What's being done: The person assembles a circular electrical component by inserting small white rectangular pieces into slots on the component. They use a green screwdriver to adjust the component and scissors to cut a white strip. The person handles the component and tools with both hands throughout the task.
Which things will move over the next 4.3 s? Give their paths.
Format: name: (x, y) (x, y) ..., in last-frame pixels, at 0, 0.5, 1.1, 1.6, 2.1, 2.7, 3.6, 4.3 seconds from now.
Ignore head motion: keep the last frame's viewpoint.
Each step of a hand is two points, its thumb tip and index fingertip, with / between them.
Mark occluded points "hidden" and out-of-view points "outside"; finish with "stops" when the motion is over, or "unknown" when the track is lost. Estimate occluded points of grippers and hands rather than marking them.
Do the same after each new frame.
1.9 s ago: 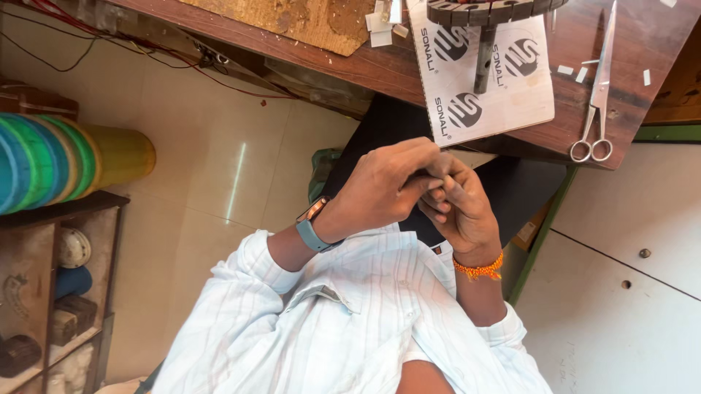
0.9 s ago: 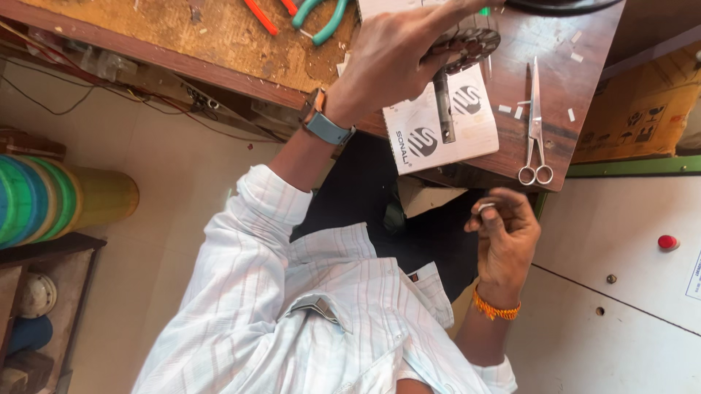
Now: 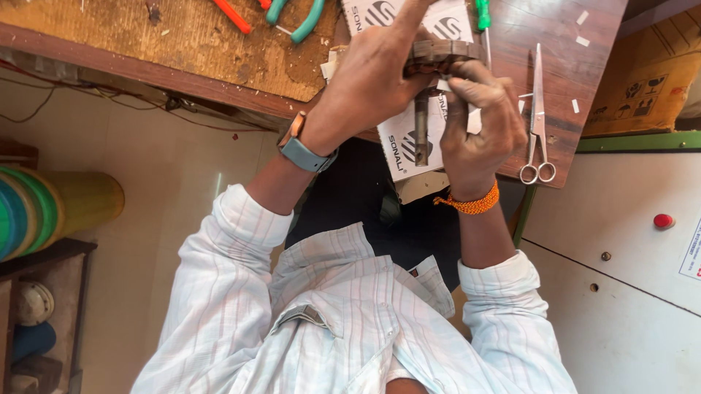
round motor stator with copper windings and shaft: (432, 58) (434, 53) (435, 55) (436, 60) (435, 64) (430, 73) (435, 74) (440, 75)
small white insulation piece: (444, 84) (442, 98) (465, 54) (454, 66) (460, 75) (448, 81) stops
left hand: (435, 73)/outside (435, 64)/(445, 36) (441, 60)/(440, 34) (444, 64)/(446, 37) (442, 71)/(453, 35) (441, 94)/(459, 43) (439, 88)/(442, 70) (439, 87)/(426, 76)
right hand: (449, 86)/(457, 85) (444, 92)/(458, 94) (473, 60)/(493, 48) (471, 68)/(463, 59) (463, 74)/(474, 71) (453, 81)/(462, 77) (461, 81)/(459, 79) (470, 83)/(453, 81)

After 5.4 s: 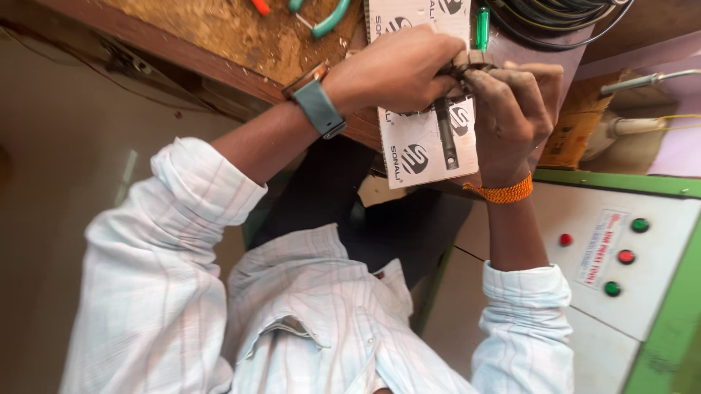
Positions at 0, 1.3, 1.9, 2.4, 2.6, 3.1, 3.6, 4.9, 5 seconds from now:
round motor stator with copper windings and shaft: (458, 68) (473, 90) (472, 90) (475, 89) (476, 86) (478, 77) (472, 77) (460, 82) (460, 82)
green-handled screwdriver: (482, 35) (482, 35) (482, 35) (482, 35) (482, 35) (482, 35) (609, 75) (505, 139) (498, 147)
left hand: (453, 87)/(446, 77) (471, 106)/(474, 61) (468, 104)/(464, 73) (465, 109)/(476, 66) (465, 107)/(474, 69) (462, 106)/(479, 57) (448, 108)/(486, 61) (461, 100)/(485, 70) (465, 100)/(487, 70)
right hand: (469, 79)/(472, 75) (469, 111)/(494, 70) (471, 100)/(487, 81) (495, 107)/(522, 65) (497, 113)/(525, 63) (570, 50)/(560, 28) (584, 63)/(584, 65) (499, 130)/(512, 130) (494, 132)/(507, 132)

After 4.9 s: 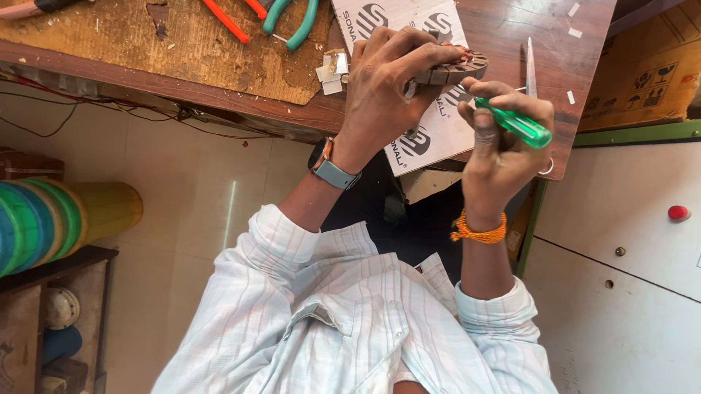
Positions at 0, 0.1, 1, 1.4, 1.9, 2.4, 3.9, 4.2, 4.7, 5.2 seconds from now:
round motor stator with copper windings and shaft: (438, 69) (437, 69) (451, 52) (453, 58) (442, 66) (444, 56) (435, 79) (436, 80) (431, 78) (428, 82)
green-handled screwdriver: (502, 116) (494, 126) (549, 81) (543, 77) (529, 81) (565, 69) (490, 138) (484, 149) (478, 144) (479, 139)
left hand: (446, 86)/(458, 51) (450, 86)/(460, 51) (446, 90)/(469, 34) (442, 95)/(476, 48) (439, 95)/(469, 53) (429, 82)/(447, 21) (435, 90)/(463, 63) stops
right hand: (482, 110)/(499, 106) (476, 113)/(493, 109) (536, 79)/(574, 71) (522, 72)/(557, 55) (507, 85)/(537, 73) (568, 70)/(575, 62) (473, 136)/(490, 128) (467, 144)/(485, 137) (461, 136)/(480, 131) (455, 128)/(474, 124)

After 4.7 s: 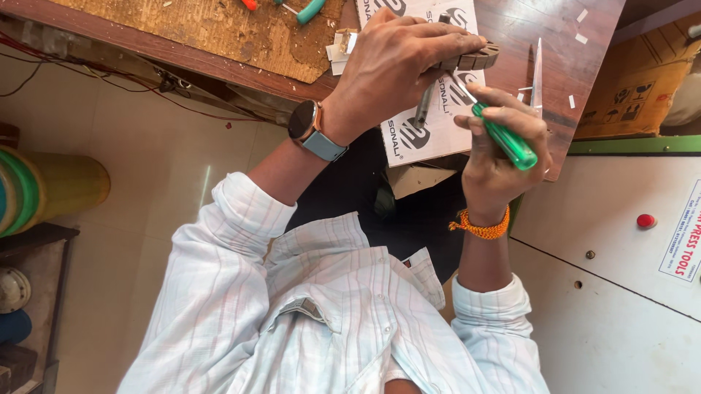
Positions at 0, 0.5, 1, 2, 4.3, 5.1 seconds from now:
green-handled screwdriver: (493, 125) (496, 120) (553, 115) (488, 124) (497, 25) (497, 25)
left hand: (452, 71)/(483, 41) (452, 71)/(483, 42) (451, 80)/(484, 40) (444, 65)/(474, 26) (355, 46)/(345, 19) (353, 18)/(330, 22)
right hand: (477, 115)/(496, 112) (472, 106)/(492, 103) (540, 113)/(563, 99) (468, 116)/(482, 107) (579, 167)/(588, 157) (581, 194)/(574, 181)

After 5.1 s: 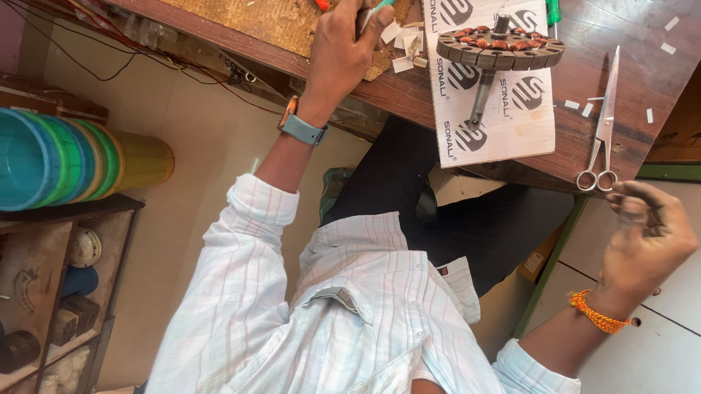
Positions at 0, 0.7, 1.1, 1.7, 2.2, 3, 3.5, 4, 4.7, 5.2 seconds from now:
steel scissors: (605, 127) (605, 127) (605, 127) (600, 126) (580, 182) (466, 202) (463, 198) (504, 214) (549, 199) (522, 211)
small white insulation piece: hidden (422, 131) (416, 141) (438, 145) (455, 149) (470, 160) (464, 157) (455, 143) (456, 197) (461, 191)
left hand: (401, 5)/(379, 10) (413, 130)/(421, 122) (426, 150)/(421, 137) (417, 111)/(414, 107) (449, 146)/(451, 146) (472, 150)/(468, 152) (466, 145)/(461, 149) (454, 128)/(454, 133) (449, 199)/(454, 187) (450, 200)/(462, 193)
right hand: (631, 202)/(627, 190) (421, 139)/(419, 131) (421, 143)/(428, 136) (581, 173)/(610, 169) (539, 208)/(565, 184) (451, 271)/(430, 227) (445, 257)/(432, 228) (465, 265)/(451, 240) (465, 204)/(476, 187) (449, 197)/(467, 187)

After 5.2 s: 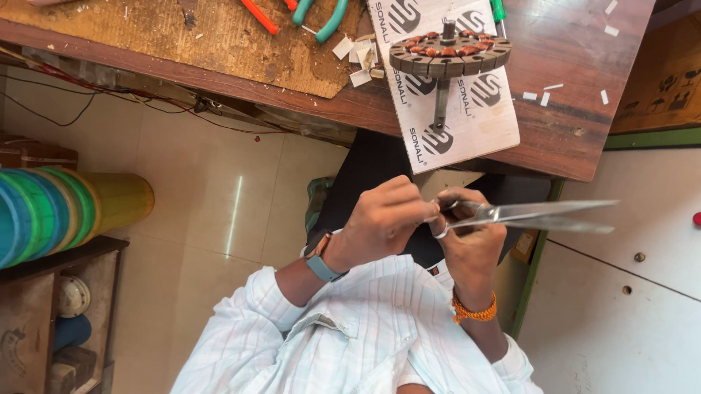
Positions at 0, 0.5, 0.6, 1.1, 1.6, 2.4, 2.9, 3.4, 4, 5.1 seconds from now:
steel scissors: (498, 213) (487, 182) (454, 194) (427, 216) (427, 214) (425, 210) (540, 208) (542, 203) (435, 209) (435, 216)
small white insulation piece: (436, 204) (429, 191) (422, 185) (410, 177) (405, 171) (403, 170) (413, 170) (450, 204) (411, 162) (412, 164)
left hand: (426, 215)/(436, 208) (424, 187)/(428, 179) (418, 177)/(421, 171) (406, 167)/(408, 166) (402, 161)/(404, 162) (399, 158)/(400, 160) (396, 164)/(399, 161) (441, 208)/(446, 192) (407, 158)/(411, 157) (406, 160)/(409, 159)
right hand: (426, 210)/(443, 196) (438, 230)/(436, 192) (427, 265)/(416, 222) (425, 294)/(408, 254) (420, 290)/(409, 251) (422, 284)/(419, 260) (471, 240)/(473, 194) (455, 199)/(472, 187) (426, 284)/(421, 253) (428, 292)/(421, 263)

